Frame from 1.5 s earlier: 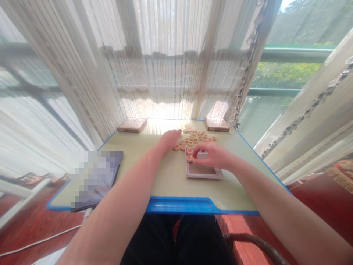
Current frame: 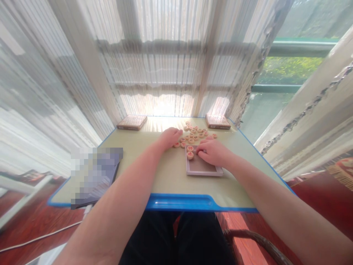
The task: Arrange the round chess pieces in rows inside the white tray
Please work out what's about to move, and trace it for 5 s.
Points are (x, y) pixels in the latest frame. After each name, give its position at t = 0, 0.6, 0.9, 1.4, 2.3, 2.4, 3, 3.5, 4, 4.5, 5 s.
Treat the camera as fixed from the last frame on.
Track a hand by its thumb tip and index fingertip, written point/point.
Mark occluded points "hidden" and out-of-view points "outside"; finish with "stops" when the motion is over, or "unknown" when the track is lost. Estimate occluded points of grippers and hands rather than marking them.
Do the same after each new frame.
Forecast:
round wooden chess piece: hidden hidden hidden (213, 137) (211, 136) (212, 136) (198, 155) (199, 157) (198, 161) (195, 163) (193, 163)
right hand: (200, 151)/(197, 156) (203, 142)/(199, 144) (221, 134)/(217, 133) (211, 137)/(210, 138) (209, 138)/(210, 136) (210, 136)/(210, 135) (200, 155)/(198, 155) (201, 159)/(199, 157) (201, 164)/(200, 161) (198, 167)/(196, 162) (198, 163)/(197, 163)

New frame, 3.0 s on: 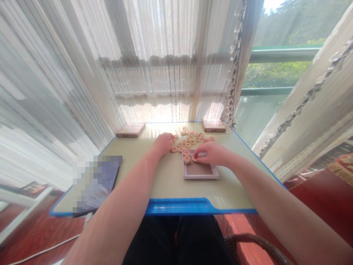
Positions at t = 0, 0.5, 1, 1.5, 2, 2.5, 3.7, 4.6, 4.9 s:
round wooden chess piece: (195, 159) (196, 161) (195, 165) (192, 167) (191, 167) (190, 167) stops
right hand: (196, 159)/(195, 159) (198, 163)/(196, 161) (197, 168)/(197, 165) (195, 171)/(194, 166) (195, 167)/(195, 166) (194, 168)/(195, 166) (188, 169)/(196, 168) (188, 169)/(198, 167) (188, 161)/(199, 163)

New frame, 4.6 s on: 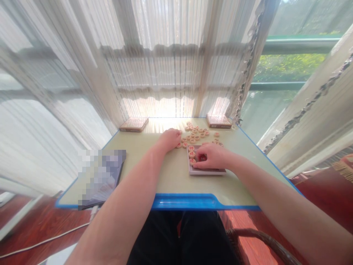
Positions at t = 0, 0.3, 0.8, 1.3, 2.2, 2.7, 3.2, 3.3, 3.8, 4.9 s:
left hand: (180, 136)/(180, 136) (180, 136)/(180, 136) (180, 136)/(180, 136) (180, 135)/(180, 136) (178, 135)/(181, 137) (173, 138)/(180, 138) stops
right hand: (194, 165)/(203, 163) (193, 157)/(204, 159) (193, 155)/(203, 159) (213, 135)/(210, 132) (215, 134)/(212, 133) (218, 134)/(214, 134) (217, 134)/(214, 134) (217, 134)/(215, 134) (218, 135)/(216, 135) (210, 135)/(206, 134)

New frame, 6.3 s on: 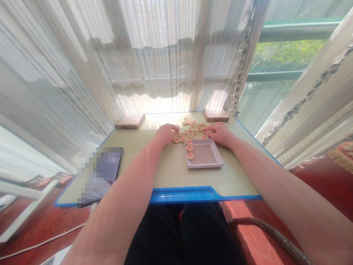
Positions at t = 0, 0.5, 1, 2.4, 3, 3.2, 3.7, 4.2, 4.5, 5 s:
round wooden chess piece: hidden hidden hidden (201, 147) (197, 151) (193, 154) (191, 155) stops
right hand: (207, 132)/(203, 130) (207, 131)/(204, 129) (206, 132)/(203, 132) (200, 148)/(199, 145) (201, 150)/(196, 146) (197, 155)/(193, 153) (193, 157)/(191, 155) stops

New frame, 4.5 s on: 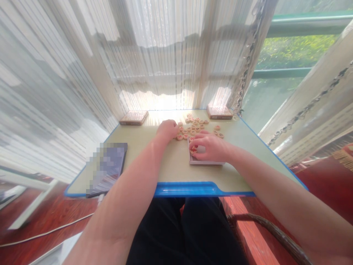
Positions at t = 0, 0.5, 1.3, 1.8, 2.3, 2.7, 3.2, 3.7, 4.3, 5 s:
round wooden chess piece: hidden hidden hidden hidden hidden hidden (189, 125) (200, 125) (202, 140) (202, 148)
left hand: (176, 127)/(176, 130) (177, 127)/(177, 130) (180, 124)/(178, 129) (181, 138)/(179, 138) (181, 140)/(181, 138) (182, 139)/(181, 138) (191, 126)/(188, 126) (200, 128)/(201, 123) (185, 127)/(189, 127) (185, 128)/(192, 122)
right hand: (196, 153)/(192, 152) (195, 153)/(193, 153) (198, 139)/(197, 138) (203, 138)/(199, 139) (205, 134)/(200, 136) (207, 131)/(206, 130) (204, 129)/(203, 130) (203, 125)/(202, 129) (202, 137)/(205, 140) (203, 148)/(204, 147)

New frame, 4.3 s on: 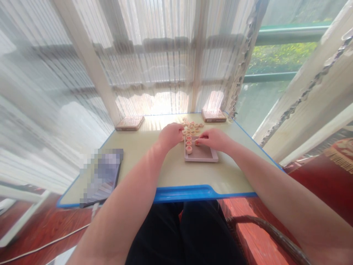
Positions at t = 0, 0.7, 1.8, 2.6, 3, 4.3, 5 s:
round wooden chess piece: (197, 143) (198, 151) (194, 156) (190, 155) (189, 156) (188, 159) (188, 159)
left hand: (180, 131)/(185, 131) (181, 132)/(187, 126) (181, 134)/(186, 134) (181, 135)/(185, 137) (181, 135)/(185, 137) (174, 134)/(177, 131) (177, 133)/(179, 133)
right hand: (197, 140)/(201, 143) (199, 151)/(200, 150) (197, 157)/(196, 154) (194, 156)/(195, 155) (194, 154)/(195, 154) (203, 137)/(197, 138) (205, 134)/(201, 135)

